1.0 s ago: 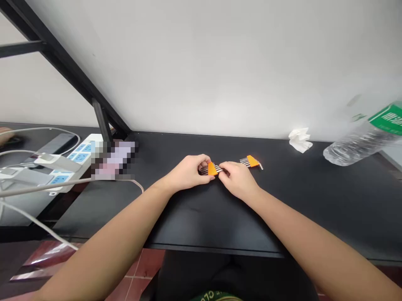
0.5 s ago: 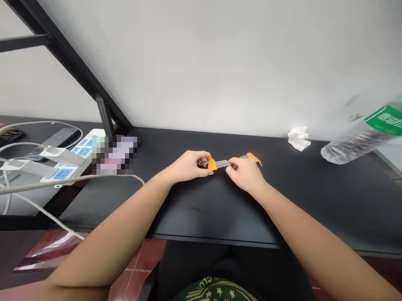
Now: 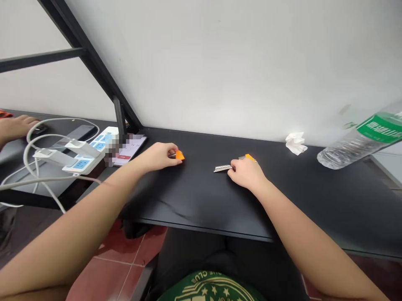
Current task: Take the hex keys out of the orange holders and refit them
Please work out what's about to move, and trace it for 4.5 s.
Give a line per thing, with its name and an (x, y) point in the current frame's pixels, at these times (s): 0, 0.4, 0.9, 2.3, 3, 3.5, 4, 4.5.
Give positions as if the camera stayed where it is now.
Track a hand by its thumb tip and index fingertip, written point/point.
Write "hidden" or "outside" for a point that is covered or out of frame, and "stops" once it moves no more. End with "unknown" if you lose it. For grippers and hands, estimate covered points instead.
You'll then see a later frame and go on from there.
orange hex key holder: (180, 156) (212, 136) (217, 144) (209, 151) (218, 158) (222, 164) (208, 156) (208, 155)
left hand: (181, 162)/(178, 155) (214, 145)/(210, 138) (218, 151)/(217, 145) (211, 157)/(210, 151) (220, 166)/(222, 155) (222, 170)/(225, 159) (208, 164)/(212, 153) (209, 163)/(211, 151)
right hand: (234, 169)/(236, 174) (229, 173)/(233, 179) (228, 178)/(233, 185) (230, 173)/(225, 172) (220, 159)/(216, 154) (221, 156)/(227, 163) (229, 166)/(235, 173) (232, 162)/(229, 162)

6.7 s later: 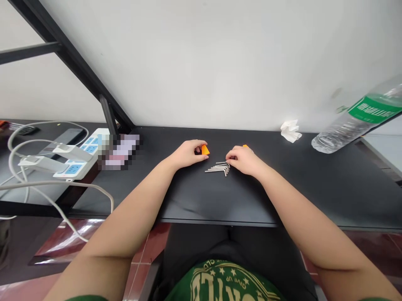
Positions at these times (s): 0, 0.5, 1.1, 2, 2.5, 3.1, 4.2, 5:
right hand: (229, 160)/(227, 163) (235, 158)/(232, 164) (236, 159)/(235, 164) (243, 158)/(240, 161) (240, 156)/(237, 161) (234, 161)/(233, 165) (231, 165)/(222, 171) (247, 152)/(241, 150)

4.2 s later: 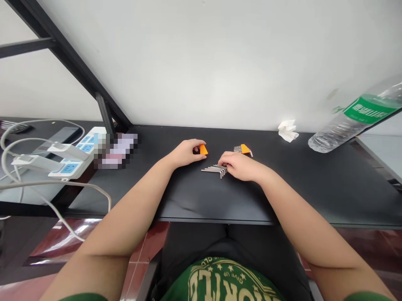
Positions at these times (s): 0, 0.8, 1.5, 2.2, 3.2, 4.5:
orange hex key holder: (245, 149) (244, 148) (229, 152) (231, 145) (229, 146) (218, 145)
bunch of silver hex keys: (238, 150) (237, 150) (222, 153) hidden (233, 143) (245, 151)
left hand: (205, 157)/(206, 146) (204, 157)/(206, 144) (229, 161)/(222, 151) (230, 151)/(225, 150) (228, 152)/(222, 151) (219, 152)/(215, 148)
right hand: (229, 165)/(220, 171) (244, 152)/(239, 150) (231, 154)/(232, 154) (233, 147)/(231, 148) (240, 144)/(237, 147) (250, 155)/(249, 144)

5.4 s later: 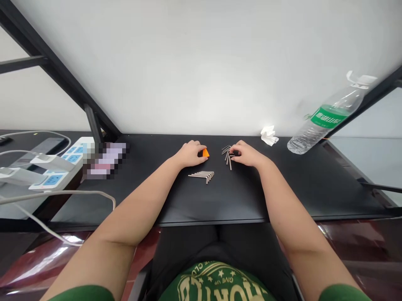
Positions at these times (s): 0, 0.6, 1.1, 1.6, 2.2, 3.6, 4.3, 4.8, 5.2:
orange hex key holder: (205, 153) (205, 153) (199, 152) (188, 158) (191, 155) (199, 159) (192, 160) (194, 159) (199, 162)
bunch of silver hex keys: (203, 176) (203, 176) (203, 176) (198, 173) (198, 168) (208, 166) (206, 166) (206, 163) (205, 167)
left hand: (207, 158)/(207, 150) (207, 158)/(207, 150) (198, 159)/(202, 150) (185, 165)/(192, 152) (192, 162)/(194, 149) (200, 167)/(203, 156) (192, 168)/(197, 157) (195, 168)/(198, 157) (199, 169)/(202, 163)
right hand: (233, 158)/(231, 155) (232, 148)/(225, 145) (219, 166)/(218, 167) (205, 178)/(205, 177) (207, 172)/(205, 174) (208, 162)/(206, 159) (215, 169)/(214, 170) (214, 161)/(213, 164) (208, 165)/(201, 163)

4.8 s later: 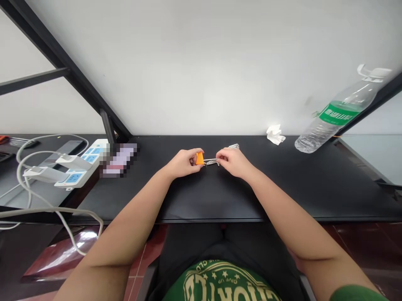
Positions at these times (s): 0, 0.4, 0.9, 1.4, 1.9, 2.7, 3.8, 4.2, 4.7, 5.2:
right hand: (219, 160)/(218, 162) (214, 164)/(207, 161) (218, 166)/(217, 168) (221, 159)/(218, 160) (218, 160)/(211, 158) (222, 165)/(222, 167) (220, 161)/(217, 164) (216, 160)/(212, 165) (223, 164)/(221, 166) (221, 163)/(218, 165)

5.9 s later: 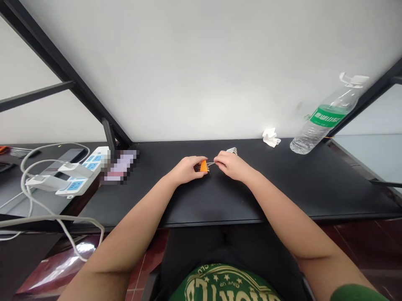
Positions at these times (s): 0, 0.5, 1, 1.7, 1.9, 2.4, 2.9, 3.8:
orange hex key holder: (203, 166) (203, 165) (204, 165) (207, 167) (208, 168) (202, 163) (197, 162) (205, 168)
bunch of silver hex keys: (210, 166) (210, 164) (210, 164) (211, 171) (212, 172) (206, 165) (200, 164) (208, 169)
right hand: (217, 163)/(215, 167) (217, 161)/(212, 166) (219, 160)/(214, 164) (213, 163)/(211, 167) (207, 162)/(213, 161) (216, 159)/(217, 160) (224, 171)/(223, 173) (218, 163)/(215, 168)

